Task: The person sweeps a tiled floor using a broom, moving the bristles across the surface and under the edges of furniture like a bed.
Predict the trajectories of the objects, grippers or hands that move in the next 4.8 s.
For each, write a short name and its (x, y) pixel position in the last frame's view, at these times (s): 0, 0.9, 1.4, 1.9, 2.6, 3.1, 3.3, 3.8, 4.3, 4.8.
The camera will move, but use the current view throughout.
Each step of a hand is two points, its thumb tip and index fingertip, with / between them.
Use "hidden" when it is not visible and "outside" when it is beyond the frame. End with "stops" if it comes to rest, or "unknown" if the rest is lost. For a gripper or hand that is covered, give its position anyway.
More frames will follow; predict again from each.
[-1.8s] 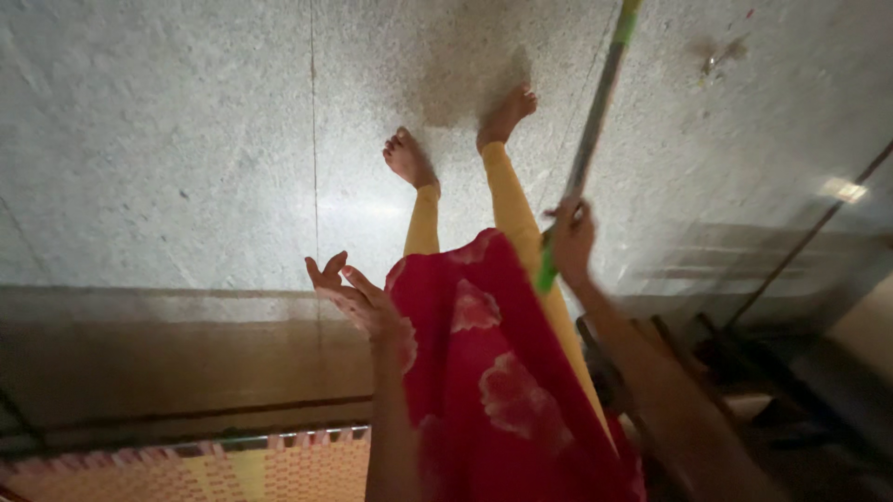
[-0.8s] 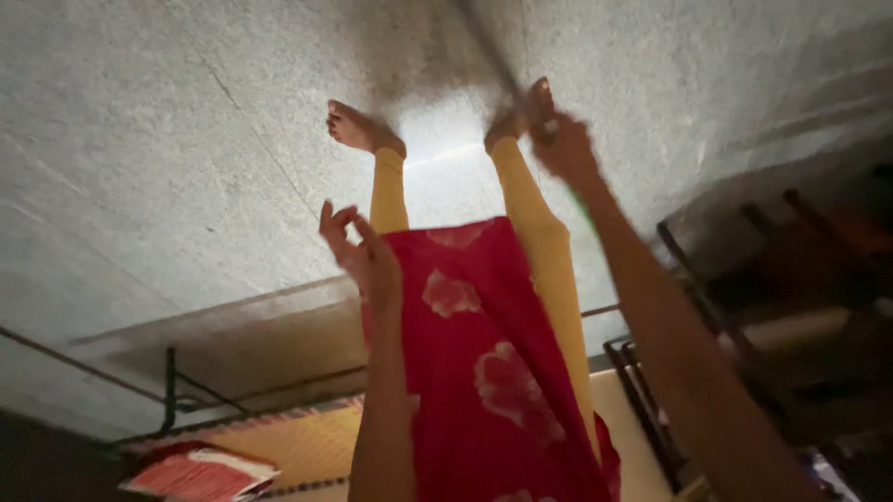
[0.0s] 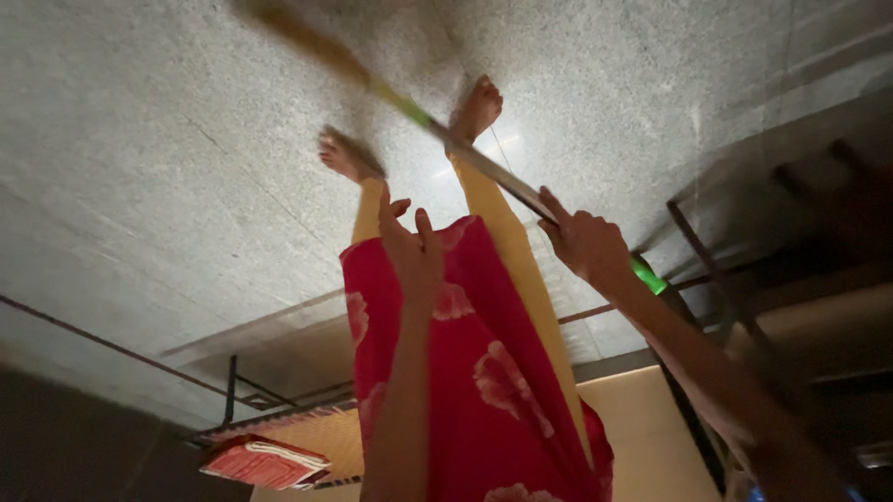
grass broom with metal shaft and green handle: (458, 146) (488, 113) (508, 91) (721, 8) (710, 87) (828, 94) (702, 214) (546, 65) outside (574, 164)
left hand: (421, 211)/(386, 190) (449, 213)/(406, 189) (450, 211)/(403, 184) (438, 219)/(390, 196) (429, 215)/(376, 191) (439, 158)/(388, 135) (447, 129)/(392, 98) (397, 81)/(339, 23) (419, 61)/(361, 0) (406, 57)/outside
right hand: (546, 220)/(553, 187) outside (584, 168)/(586, 125) (701, 8)/outside (787, 181)/(807, 185) (818, 255)/(832, 235) (682, 365)/(671, 365) (492, 115)/(499, 135) (648, 65)/(643, 72) (571, 193)/(569, 210)

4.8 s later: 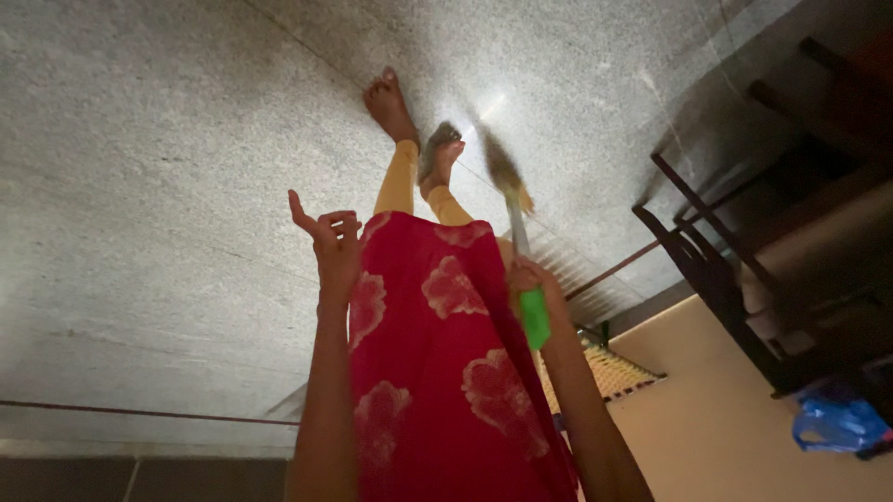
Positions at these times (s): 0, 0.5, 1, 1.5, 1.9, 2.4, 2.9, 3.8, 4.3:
grass broom with metal shaft and green handle: (518, 233) (603, 31) (637, 187) outside outside outside outside outside outside
left hand: (352, 219)/(290, 195) (366, 207)/(304, 182) (395, 196)/(329, 180) (549, 143)/(485, 111) (680, 25)/outside outside outside outside outside
right hand: (522, 259)/(526, 273) (582, 70)/(576, 50) (646, 240)/(633, 271) outside outside/(854, 121) outside/(831, 10) outside outside outside

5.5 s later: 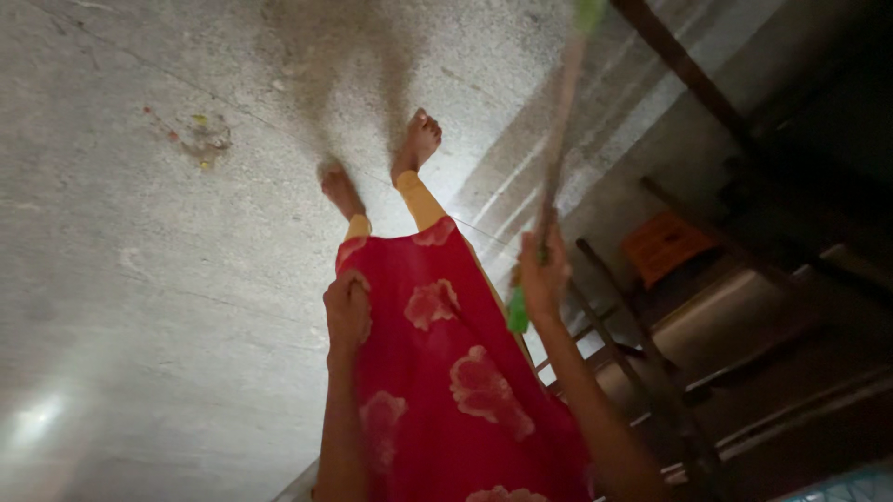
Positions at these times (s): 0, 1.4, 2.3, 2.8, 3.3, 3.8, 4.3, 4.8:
grass broom with metal shaft and green handle: (561, 123) (595, 99) outside (638, 37) outside outside outside outside
left hand: (356, 287)/(367, 293) (333, 179)/(345, 191) (337, 163)/(348, 169) (356, 112)/(370, 121) (378, 128)/(389, 115) (451, 68)/(463, 72) (513, 9)/(521, 14) (505, 16)/(514, 23)
right hand: (524, 240)/(551, 215) (557, 226)/(581, 213) (441, 67)/(467, 37) (586, 157)/(602, 152) (587, 38)/(593, 27) outside (785, 74)/(766, 86) outside

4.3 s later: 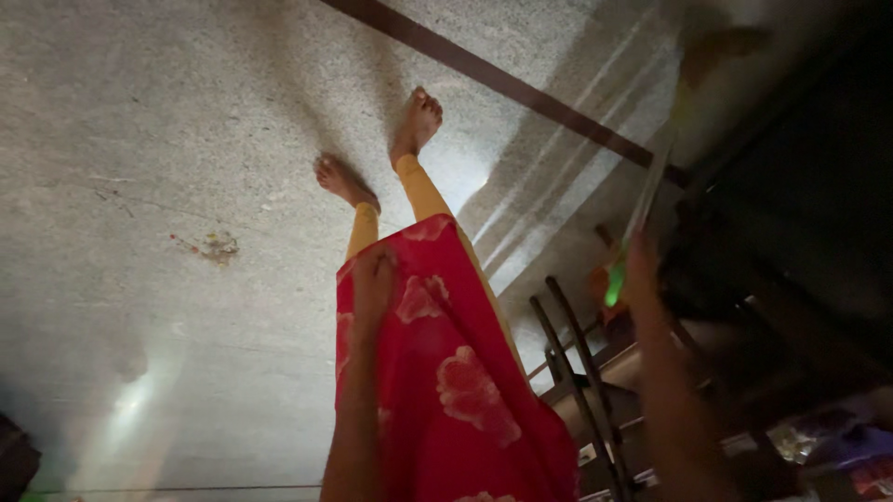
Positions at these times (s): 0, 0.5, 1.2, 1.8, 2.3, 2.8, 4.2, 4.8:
grass broom with metal shaft and green handle: (656, 174) (601, 66) (709, 23) outside (541, 14) outside outside (205, 61)
left hand: (386, 262)/(391, 267) (384, 261)/(391, 264) (309, 188)/(317, 197) (237, 171)/(251, 180) (271, 171)/(283, 177) (225, 149)/(240, 156) (180, 23)/outside (262, 91)/(263, 83)
right hand: (630, 237)/(625, 236) (590, 107)/(614, 71) (650, 137)/(657, 118) (443, 48)/outside (531, 125)/(531, 140) outside (195, 174)/(236, 132) (204, 213)/(251, 154)

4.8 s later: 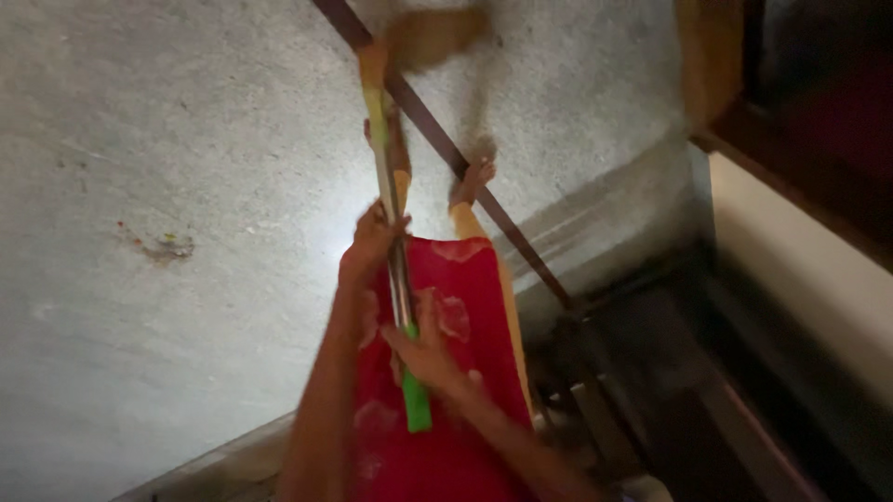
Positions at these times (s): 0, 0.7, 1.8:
grass broom with metal shaft and green handle: (388, 195) (545, 111) (599, 79)
left hand: (406, 219)/(397, 204) (528, 180)/(522, 157) (491, 212)/(495, 199)
right hand: (387, 327)/(415, 284) (525, 269)/(511, 258) (594, 174)/(588, 170)

